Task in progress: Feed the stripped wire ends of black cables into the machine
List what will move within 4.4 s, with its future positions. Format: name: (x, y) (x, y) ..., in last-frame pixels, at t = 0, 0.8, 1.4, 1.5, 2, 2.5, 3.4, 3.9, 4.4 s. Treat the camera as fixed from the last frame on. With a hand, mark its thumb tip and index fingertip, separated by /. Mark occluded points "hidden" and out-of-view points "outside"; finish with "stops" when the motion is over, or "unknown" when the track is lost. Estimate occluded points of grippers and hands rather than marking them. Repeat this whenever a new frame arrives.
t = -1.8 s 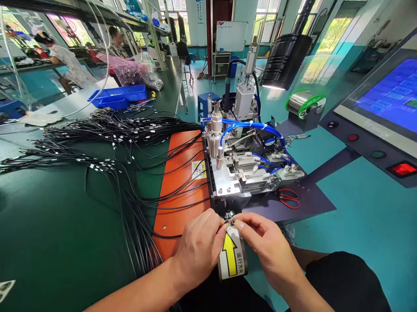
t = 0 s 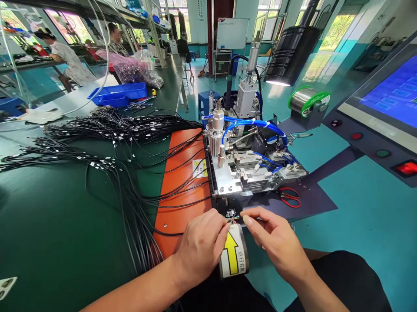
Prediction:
left hand: (226, 226)/(226, 233) (219, 224)/(231, 216) (218, 219)/(229, 215) (218, 219)/(229, 215) (217, 218)/(228, 215) (216, 220)/(228, 216) (220, 221)/(229, 219) stops
right hand: (246, 216)/(240, 216) (238, 208)/(237, 218) (237, 206)/(236, 215) (237, 206)/(236, 215) (237, 205)/(236, 216) (236, 205)/(237, 217) (235, 206)/(238, 217) (238, 210)/(237, 223) (237, 210)/(239, 221)

